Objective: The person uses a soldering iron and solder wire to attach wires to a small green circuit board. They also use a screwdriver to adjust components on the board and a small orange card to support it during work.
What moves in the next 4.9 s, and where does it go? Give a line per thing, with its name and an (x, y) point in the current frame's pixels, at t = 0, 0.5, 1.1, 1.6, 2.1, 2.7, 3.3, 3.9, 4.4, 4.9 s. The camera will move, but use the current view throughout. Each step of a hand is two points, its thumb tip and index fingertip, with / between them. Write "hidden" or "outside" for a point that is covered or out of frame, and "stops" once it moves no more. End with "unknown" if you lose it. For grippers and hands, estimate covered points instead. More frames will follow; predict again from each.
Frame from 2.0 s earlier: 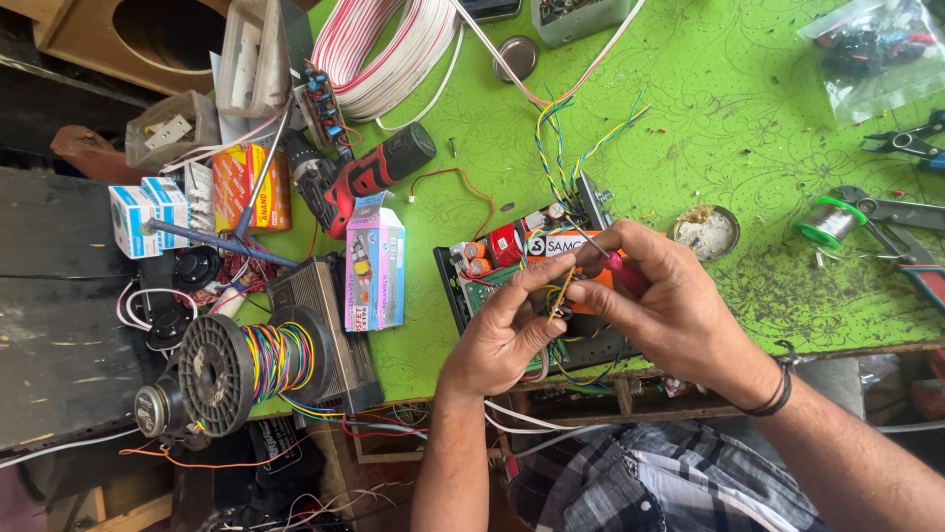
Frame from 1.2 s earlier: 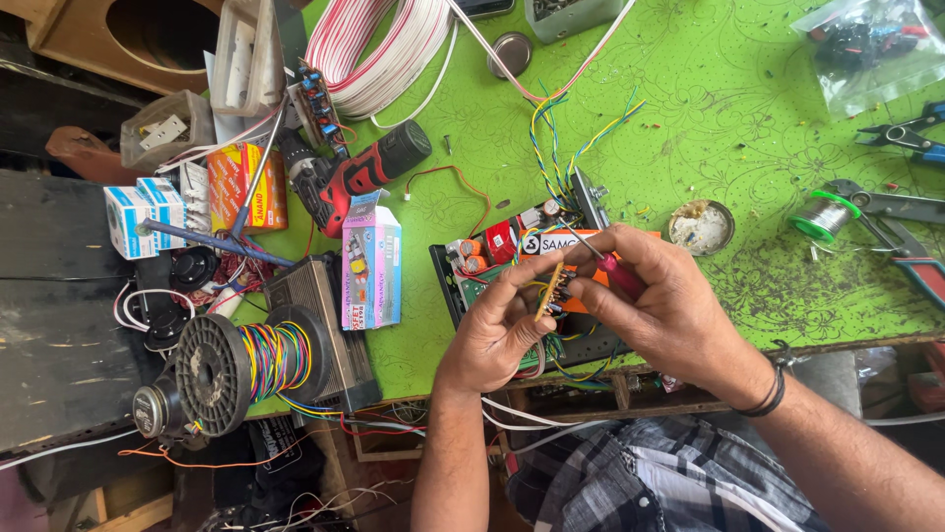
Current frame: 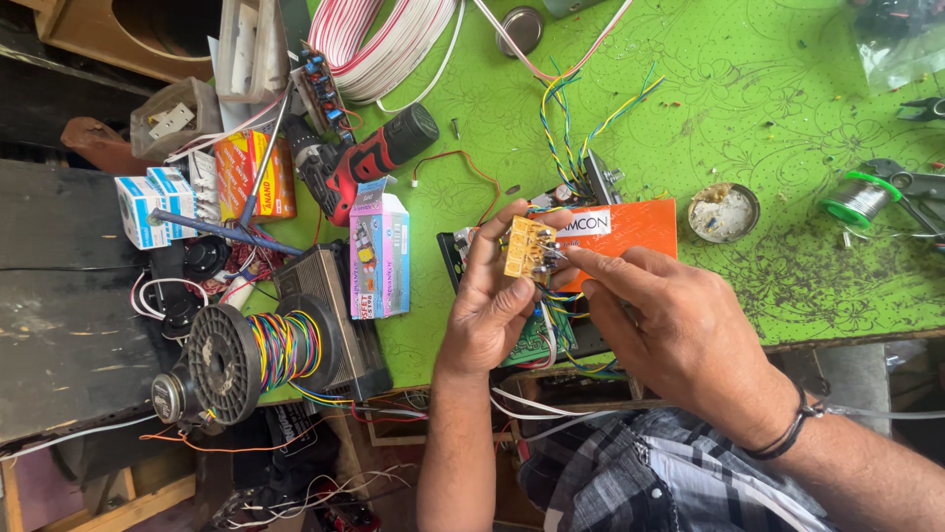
small green circuit board with wires: (532, 250) (537, 256) (534, 256) (548, 251) (634, 259) (647, 267) (651, 268) (651, 272) (643, 274) (641, 274)
pink-handled screwdriver: (628, 306) (631, 299) (624, 289) (638, 282) (748, 269) (763, 293) (891, 299) (843, 299) (834, 307) (819, 307)
orange Samcon warranty card: (610, 245) (609, 247) (607, 246) (608, 245) (626, 253) (629, 259) (630, 268) stops
left hand: (526, 278)/(521, 202) (533, 286)/(529, 208) (531, 288)/(524, 209) (558, 288)/(540, 202) (645, 291)/(612, 193) (647, 310)/(633, 282) (643, 312)/(638, 286) (637, 314)/(638, 287) (637, 317)/(632, 282) (634, 318)/(629, 284)
right hand: (593, 301)/(567, 255) (602, 301)/(580, 259) (594, 296)/(584, 256) (630, 292)/(626, 262) (680, 287)/(722, 250) (723, 281)/(737, 268) (863, 290)/(910, 287) (813, 297)/(846, 285) (808, 299)/(837, 289) (795, 299)/(817, 284)

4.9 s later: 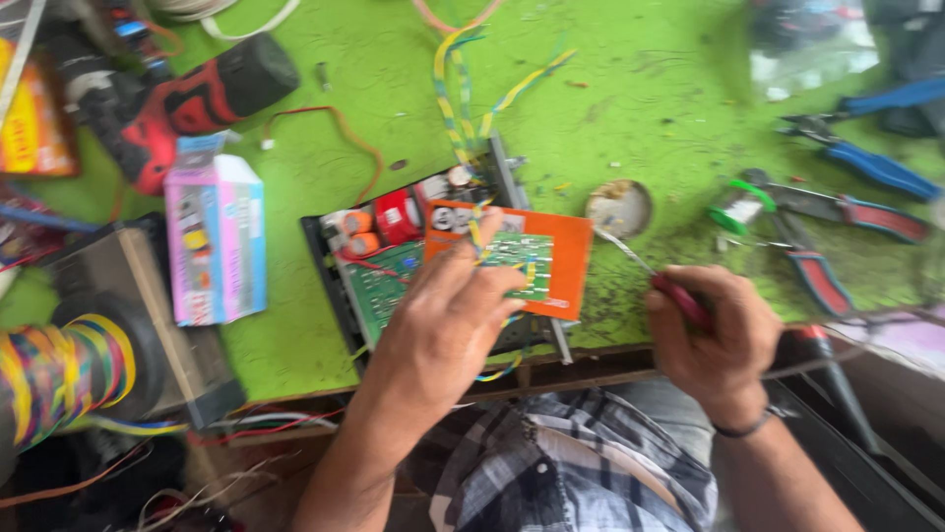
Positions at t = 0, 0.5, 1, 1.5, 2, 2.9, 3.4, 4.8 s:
small green circuit board with wires: (521, 265) (510, 271) (522, 276) (535, 276) (545, 285) (539, 279) (531, 283) (525, 282)
pink-handled screwdriver: (673, 294) (898, 433) outside (942, 433) (689, 309) (636, 382) (653, 354) (647, 345)
left hand: (512, 311)/(509, 277) (509, 308)/(499, 250) (528, 304)/(515, 241) (546, 309)/(533, 237) (543, 320)/(535, 216) (529, 327)/(528, 289) (524, 331)/(520, 268) (519, 335)/(511, 273)
right hand: (654, 286)/(673, 274) (875, 435)/(860, 387) outside outside (634, 311)/(641, 264) (580, 317)/(603, 326) (574, 299)/(597, 300) (568, 290)/(591, 290)

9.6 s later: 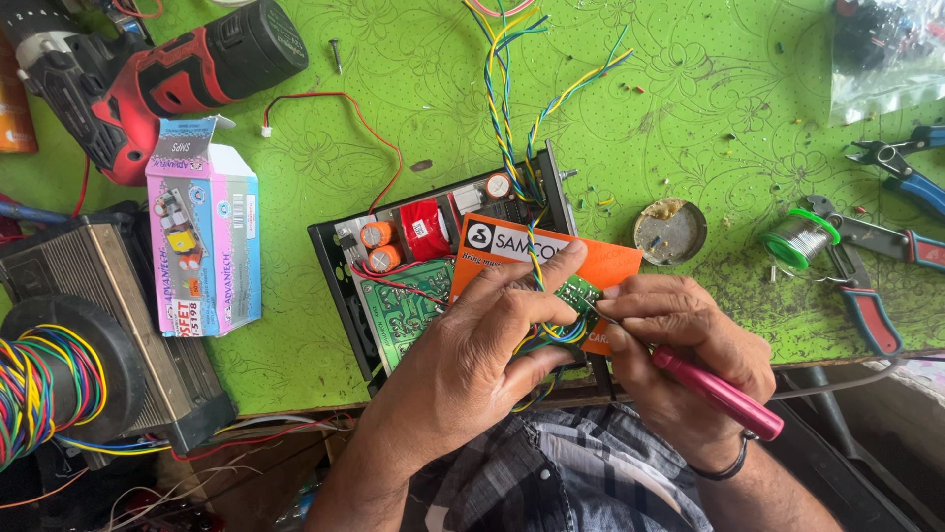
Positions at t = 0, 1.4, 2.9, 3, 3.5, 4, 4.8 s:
pink-handled screwdriver: (704, 384) (697, 389) (675, 402) (676, 402) (682, 402) stops

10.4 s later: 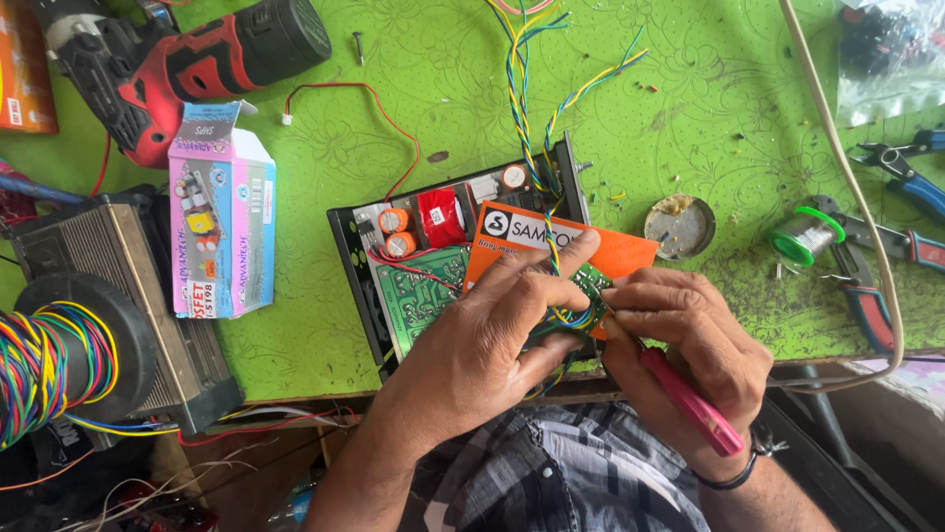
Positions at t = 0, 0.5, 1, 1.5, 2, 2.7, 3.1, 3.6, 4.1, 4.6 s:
pink-handled screwdriver: (681, 390) (680, 391) (681, 392) (686, 389) (689, 393) (689, 393) (691, 392) (760, 382) (768, 276) (752, 264)
left hand: (572, 351)/(568, 300) (573, 355)/(569, 304) (573, 355)/(569, 303) (573, 355)/(570, 307) (575, 357)/(571, 306) (572, 356)/(571, 305) (571, 354)/(570, 302) (577, 358)/(566, 306) (594, 347)/(574, 281) (597, 346)/(587, 264)
right hand: (608, 319)/(625, 317) (606, 323)/(622, 317) (606, 320)/(628, 320) (609, 327)/(625, 317) (612, 323)/(626, 317) (614, 324)/(628, 318) (615, 323)/(626, 318) (664, 326)/(673, 330) (706, 242)/(718, 238) (696, 229)/(705, 222)

